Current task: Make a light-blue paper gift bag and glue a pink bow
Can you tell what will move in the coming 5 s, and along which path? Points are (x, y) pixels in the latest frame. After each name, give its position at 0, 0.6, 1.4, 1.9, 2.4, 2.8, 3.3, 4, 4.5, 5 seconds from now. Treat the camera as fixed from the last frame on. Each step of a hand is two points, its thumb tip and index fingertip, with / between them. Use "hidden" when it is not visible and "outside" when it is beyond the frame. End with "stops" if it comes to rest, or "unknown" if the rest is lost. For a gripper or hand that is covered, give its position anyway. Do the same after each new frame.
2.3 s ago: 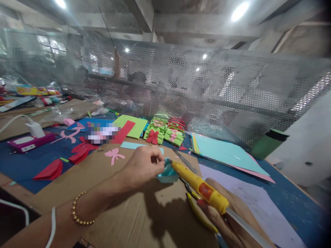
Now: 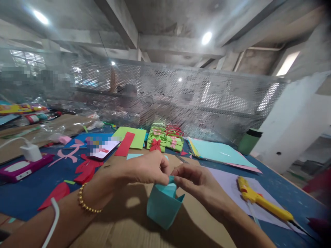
light-blue paper gift bag: (164, 205) (168, 206) (168, 206) (168, 206) (168, 211) (168, 218) (174, 218) (177, 193) (179, 208) (184, 205)
left hand: (164, 184)/(164, 183) (168, 183)/(168, 182) (165, 181)/(170, 184) (167, 182)/(168, 184) (170, 189)/(170, 191) (174, 195)/(174, 198) (182, 199)/(185, 201) (176, 175)/(173, 177) (178, 190)/(180, 192) (180, 184)/(181, 187)
right hand: (171, 178)/(171, 183) (180, 181)/(176, 186) (185, 181)/(173, 188) (184, 182)/(174, 189) (183, 189)/(178, 193) (186, 193)/(186, 193) (190, 194)/(190, 193) (187, 174)/(185, 180) (185, 182)/(185, 193) (186, 177)/(189, 192)

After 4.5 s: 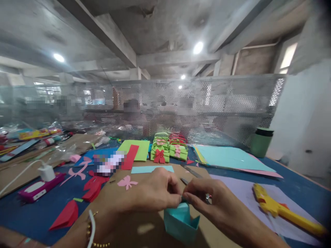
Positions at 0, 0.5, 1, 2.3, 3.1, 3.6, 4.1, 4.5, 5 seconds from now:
light-blue paper gift bag: (180, 223) (184, 219) (177, 179) (181, 185) (189, 218) (192, 207) (197, 180) (190, 177) (180, 170)
left hand: (178, 202)/(181, 205) (178, 196)/(180, 199) (170, 166)/(169, 167) (171, 174)/(174, 175) (175, 186)/(175, 191) (171, 169)/(177, 175) (192, 203)/(177, 168) (191, 196)/(185, 171) (171, 169)/(175, 163)
right hand: (185, 193)/(187, 206) (184, 187)/(190, 204) (181, 188)/(181, 164) (185, 194)/(174, 172) (186, 177)/(173, 193) (180, 181)/(168, 187) (190, 171)/(189, 178) (185, 174)/(185, 177) (186, 173)/(184, 175)

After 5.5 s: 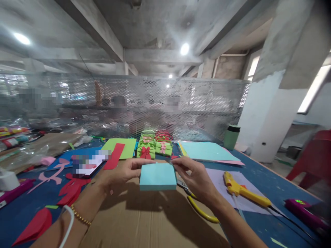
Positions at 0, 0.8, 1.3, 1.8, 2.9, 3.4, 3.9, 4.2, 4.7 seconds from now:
light-blue paper gift bag: (158, 176) (157, 176) (156, 174) (157, 173) (155, 162) (160, 171) (166, 170) (167, 169) (159, 168)
left hand: (151, 173)/(158, 163) (149, 163)/(152, 162) (149, 161)/(148, 161) (145, 165)/(146, 167) (142, 171)/(143, 172) (147, 177)/(147, 179) (153, 164)/(155, 174) (158, 176)/(161, 167) (160, 174)/(158, 168)
right hand: (175, 166)/(170, 165) (172, 174)/(166, 173) (173, 172)/(167, 172) (176, 170)/(172, 175) (180, 161)/(176, 162) (170, 169)/(172, 152) (169, 166)/(169, 158) (170, 165)/(170, 158) (179, 159)/(176, 157)

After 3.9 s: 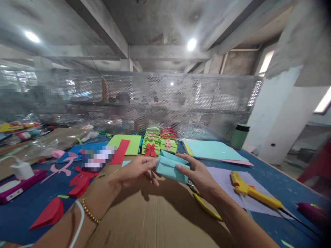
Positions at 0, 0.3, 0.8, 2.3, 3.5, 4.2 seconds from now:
light-blue paper gift bag: (172, 167) (173, 166) (165, 165) (167, 172) (154, 170) (154, 170)
light-blue paper strip: (126, 163) (126, 163) (126, 163) (126, 163) (126, 163) (150, 157)
left hand: (160, 161)/(161, 170) (166, 173)/(168, 163) (167, 171)/(164, 165) (166, 176)/(162, 173) (147, 166)/(147, 165) (148, 153)/(148, 151)
right hand: (176, 163)/(175, 156) (177, 162)/(176, 155) (186, 157)/(183, 155) (180, 158)/(181, 172) (182, 160)/(180, 159) (181, 163)/(177, 164)

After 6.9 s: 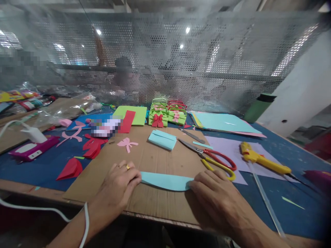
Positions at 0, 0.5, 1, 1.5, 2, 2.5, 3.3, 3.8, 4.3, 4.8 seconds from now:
light-blue paper strip: (165, 181) (163, 180) (163, 180) (162, 179) (162, 178) (162, 179) (173, 180) (175, 182) (173, 181) (164, 180)
left hand: (138, 176)/(139, 184) (138, 177)/(141, 184) (142, 176)/(139, 184) (142, 176)/(138, 183) (139, 176)/(138, 180) (131, 175)/(136, 178) (158, 182)/(177, 178) (147, 183)/(170, 179) (151, 185)/(170, 180) (120, 180)/(143, 173)
right hand: (194, 189)/(193, 197) (190, 190)/(187, 194) (188, 180)/(189, 189) (188, 178)/(187, 183) (188, 178)/(189, 184) (191, 177)/(189, 180) (201, 176)/(191, 178) (211, 179)/(198, 172) (180, 226)/(184, 187) (168, 228)/(177, 187)

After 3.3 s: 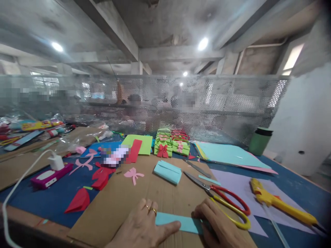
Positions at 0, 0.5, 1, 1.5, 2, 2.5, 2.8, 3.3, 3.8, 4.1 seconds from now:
light-blue paper strip: (178, 222) (181, 223) (178, 223) (169, 220) (166, 219) (171, 220) (171, 219) (169, 216) stops
left hand: (162, 224)/(183, 220) (151, 223)/(175, 221) (154, 227)/(175, 222) (123, 218)/(146, 210) (119, 225)/(133, 208) (151, 217)/(153, 224) (150, 212)/(154, 224) (152, 208)/(154, 220) (151, 206)/(152, 212) (151, 206)/(151, 211)
right hand: (208, 218)/(197, 221) (218, 222)/(203, 213) outside/(191, 232) outside/(183, 232) outside/(177, 223) (190, 231)/(188, 237) (188, 229)/(191, 240) (189, 221)/(190, 233) (188, 215)/(189, 222) (189, 216)/(190, 220)

